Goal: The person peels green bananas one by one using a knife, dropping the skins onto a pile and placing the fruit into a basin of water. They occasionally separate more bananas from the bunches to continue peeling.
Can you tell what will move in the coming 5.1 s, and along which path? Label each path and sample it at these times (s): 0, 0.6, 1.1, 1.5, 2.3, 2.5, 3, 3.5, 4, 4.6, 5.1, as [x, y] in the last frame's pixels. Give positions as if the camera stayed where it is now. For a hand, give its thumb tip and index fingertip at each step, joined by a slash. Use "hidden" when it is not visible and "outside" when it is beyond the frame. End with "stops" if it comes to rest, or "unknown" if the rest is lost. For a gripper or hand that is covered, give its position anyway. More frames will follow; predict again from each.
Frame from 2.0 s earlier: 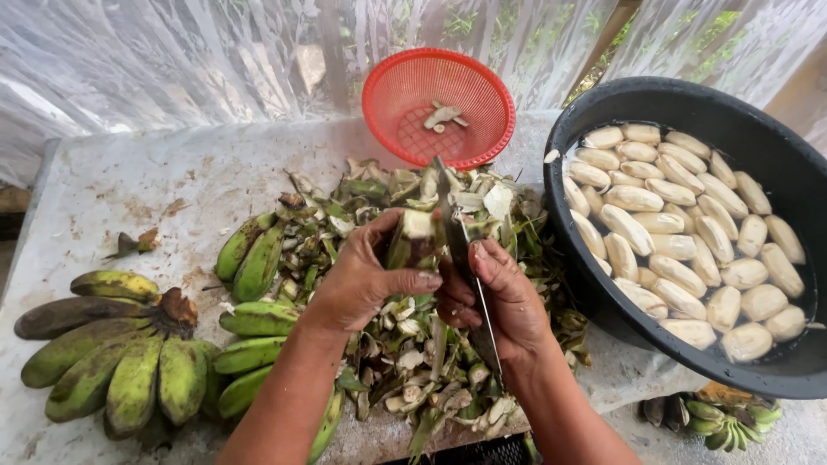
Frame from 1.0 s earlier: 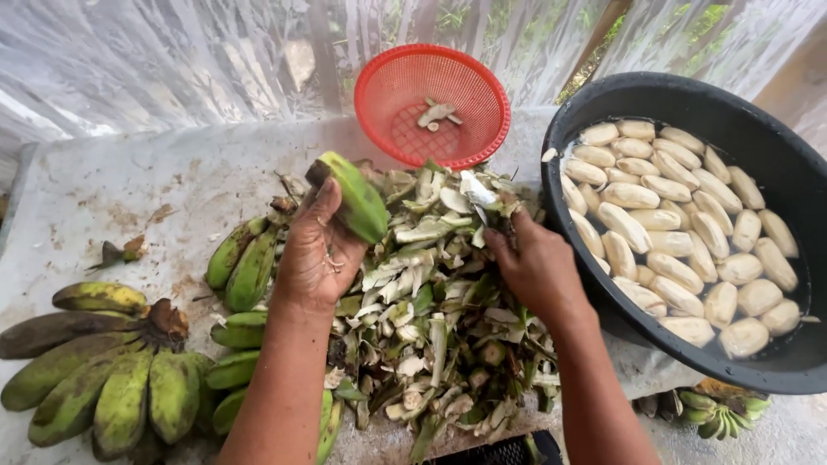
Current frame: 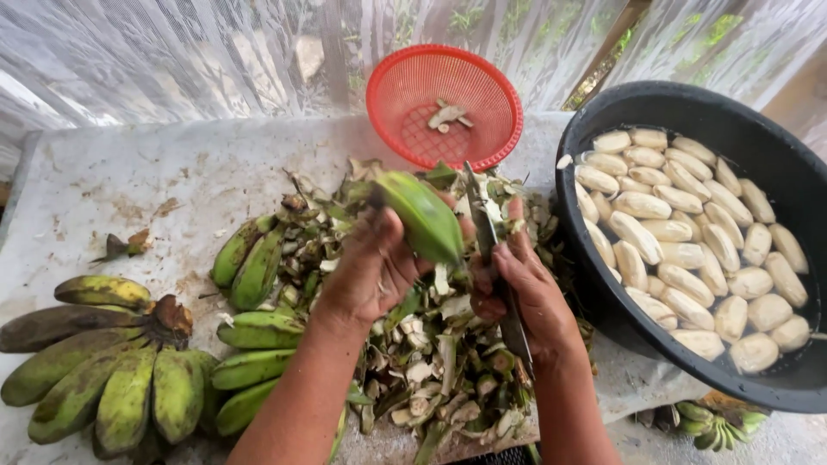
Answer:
green banana: [421, 217] [418, 212] [417, 206] [415, 207] [418, 214] [393, 220] [427, 214] stops
steel knife: [492, 254] [514, 264] [451, 246] [445, 242] [480, 247] [553, 239] [500, 257] [445, 266] [438, 251] [451, 257] [454, 256]
left hand: [392, 216]/[422, 183] [405, 215]/[412, 187] [402, 208]/[410, 198] [404, 209]/[414, 200] [397, 210]/[418, 199] [359, 195]/[403, 207] [397, 204]/[413, 180] [401, 206]/[413, 178] [401, 200]/[414, 175] [402, 207]/[407, 173] [426, 222]/[412, 180]
right hand: [505, 249]/[504, 206] [528, 261]/[533, 193] [446, 273]/[470, 204] [440, 267]/[465, 213] [509, 243]/[481, 224] [559, 235]/[538, 197] [502, 264]/[490, 213] [446, 290]/[457, 218] [440, 277]/[451, 224] [453, 269]/[456, 217] [448, 254]/[454, 213]

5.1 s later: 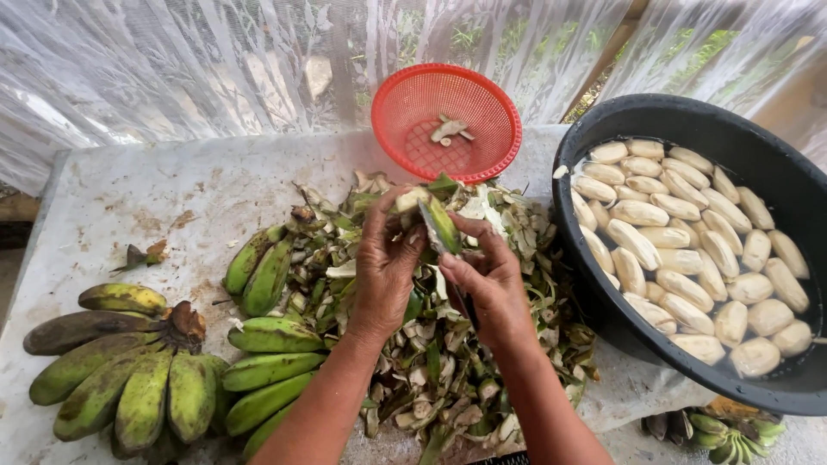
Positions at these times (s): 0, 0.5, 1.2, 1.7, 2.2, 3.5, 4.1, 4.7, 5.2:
green banana: [424, 220] [415, 219] [420, 219] [423, 224] [394, 210] [421, 223] [427, 216] [442, 230] [425, 218]
steel knife: [451, 262] [445, 268] [497, 267] [490, 279] [480, 267] [470, 277] [460, 268] [476, 272] [467, 276]
left hand: [423, 231]/[410, 191] [426, 227]/[407, 191] [395, 217]/[403, 187] [401, 220]/[403, 190] [374, 201]/[385, 175] [402, 216]/[400, 180] [434, 241]/[421, 188] [450, 248]/[443, 199] [432, 231]/[420, 186]
right hand: [445, 260]/[451, 222] [446, 252]/[443, 214] [505, 245]/[479, 240] [502, 261]/[475, 268] [476, 292]/[494, 232] [486, 264]/[462, 263] [458, 268]/[457, 210] [478, 248]/[468, 232] [477, 268]/[451, 225]

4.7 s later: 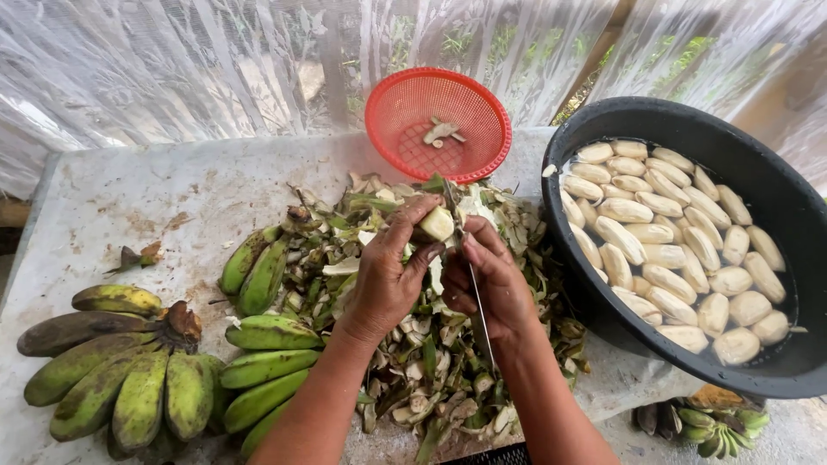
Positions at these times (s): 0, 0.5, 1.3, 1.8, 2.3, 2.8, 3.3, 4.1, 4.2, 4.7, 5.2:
green banana: [435, 226] [419, 215] [420, 216] [394, 204] [401, 207] [404, 212] [412, 215] [384, 204] [392, 201] [408, 212] [416, 216]
steel knife: [469, 267] [460, 271] [469, 275] [492, 280] [425, 262] [436, 250] [439, 248] [503, 255] [514, 264] [430, 264] [435, 250]
left hand: [443, 244]/[436, 196] [426, 228]/[413, 185] [419, 224]/[411, 183] [377, 208]/[382, 177] [386, 215]/[391, 186] [390, 220]/[386, 182] [411, 230]/[401, 182] [380, 214]/[377, 177] [375, 207]/[382, 175] [389, 216]/[402, 188] [399, 221]/[400, 186]
right hand: [470, 243]/[461, 229] [469, 263]/[444, 223] [483, 238]/[465, 260] [487, 267]/[493, 221] [419, 289]/[437, 216] [436, 269]/[435, 235] [445, 275]/[447, 222] [516, 236]/[493, 221] [516, 239]/[509, 215] [427, 291]/[446, 224] [442, 274]/[444, 231]

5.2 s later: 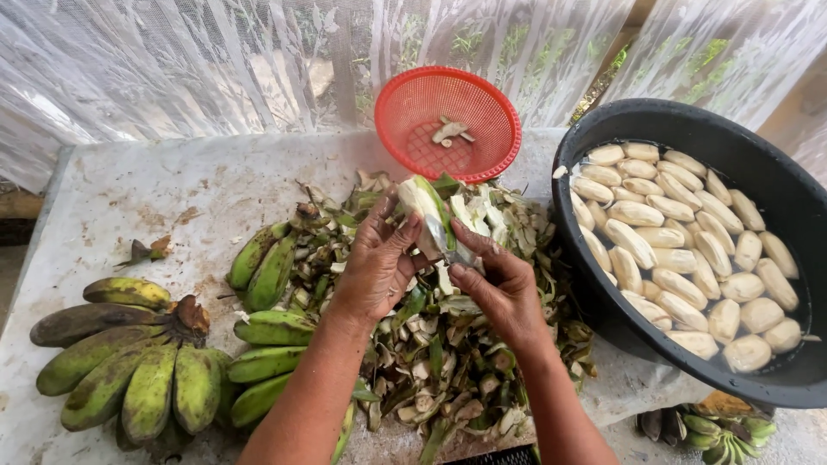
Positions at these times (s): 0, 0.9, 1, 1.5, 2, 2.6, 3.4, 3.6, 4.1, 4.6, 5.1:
green banana: [426, 214] [447, 222] [449, 223] [440, 223] [431, 215] [431, 220] [420, 215] [422, 216] stops
steel knife: [445, 249] [472, 262] [473, 263] [489, 267] [466, 265] [482, 270] [434, 264] [435, 264] [453, 253] [451, 252] [458, 262]
left hand: [410, 219]/[411, 185] [452, 252]/[442, 187] [455, 250]/[447, 189] [448, 241]/[440, 183] [439, 233]/[428, 184] [426, 227]/[427, 184] [401, 210]/[411, 191] [403, 210]/[422, 192] [414, 218]/[420, 192] [425, 226]/[427, 186] [437, 231]/[424, 184]
right hand: [452, 273]/[454, 230] [468, 263]/[470, 212] [475, 259]/[469, 219] [498, 248]/[471, 227] [466, 261]/[460, 228] [499, 245]/[477, 259] [429, 288]/[448, 218] [435, 290]/[447, 229] [455, 266]/[453, 232] [458, 276]/[462, 219] [457, 260]/[458, 223]

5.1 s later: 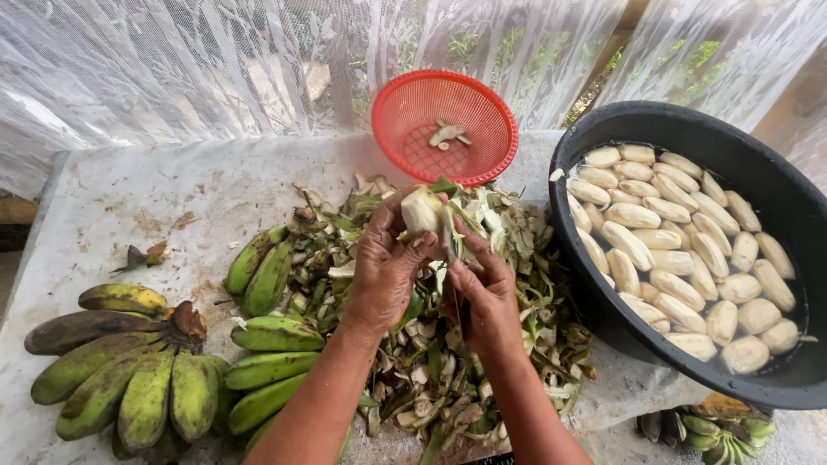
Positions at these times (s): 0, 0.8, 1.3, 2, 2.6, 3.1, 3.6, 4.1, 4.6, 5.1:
green banana: [424, 217] [425, 216] [433, 228] [441, 235] [431, 226] [429, 220] [440, 232] [429, 219] [387, 197] [413, 213]
steel knife: [455, 265] [474, 266] [451, 253] [487, 261] [462, 267] [455, 256] [471, 283] [474, 268] [492, 271] [429, 261]
left hand: [434, 235]/[420, 187] [433, 238]/[424, 194] [446, 253]/[434, 209] [454, 263]/[445, 218] [441, 251]/[428, 206] [438, 244]/[428, 204] [463, 254]/[446, 222] [416, 229]/[419, 195] [364, 197]/[380, 176] [395, 214]/[404, 186]
right hand: [454, 263]/[455, 226] [470, 275]/[477, 209] [447, 273]/[455, 211] [502, 243]/[466, 220] [460, 273]/[462, 229] [457, 268]/[462, 224] [472, 252]/[458, 235] [490, 248]/[459, 221] [493, 266]/[478, 228] [424, 293]/[451, 216]

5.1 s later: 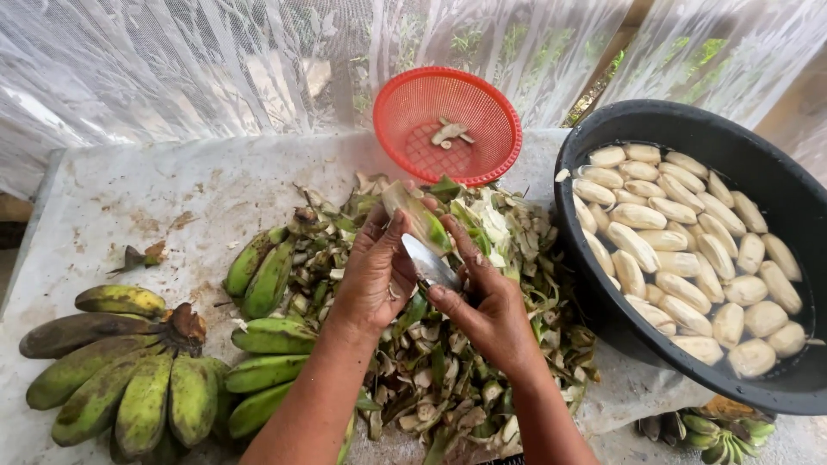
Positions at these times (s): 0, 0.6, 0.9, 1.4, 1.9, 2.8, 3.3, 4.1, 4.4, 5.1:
green banana: [416, 216] [424, 221] [428, 226] [414, 216] [439, 226] [447, 233] [452, 239] [425, 218] [427, 222] [443, 226]
steel knife: [433, 265] [453, 254] [475, 279] [506, 282] [461, 259] [488, 278] [483, 290] [445, 263] [462, 243] [468, 263]
left hand: [398, 217]/[407, 188] [420, 228]/[420, 197] [425, 234]/[422, 196] [401, 212]/[414, 193] [446, 251]/[435, 199] [455, 255]/[444, 213] [472, 262]/[461, 232] [411, 222]/[411, 199] [423, 234]/[416, 201] [448, 251]/[445, 202]
right hand: [427, 297]/[455, 219] [448, 274]/[457, 230] [497, 254]/[462, 229] [527, 256]/[484, 230] [464, 279]/[469, 219] [499, 273]/[467, 232] [483, 261]/[471, 237] [438, 288]/[462, 218] [464, 269]/[468, 234] [465, 279]/[463, 220]

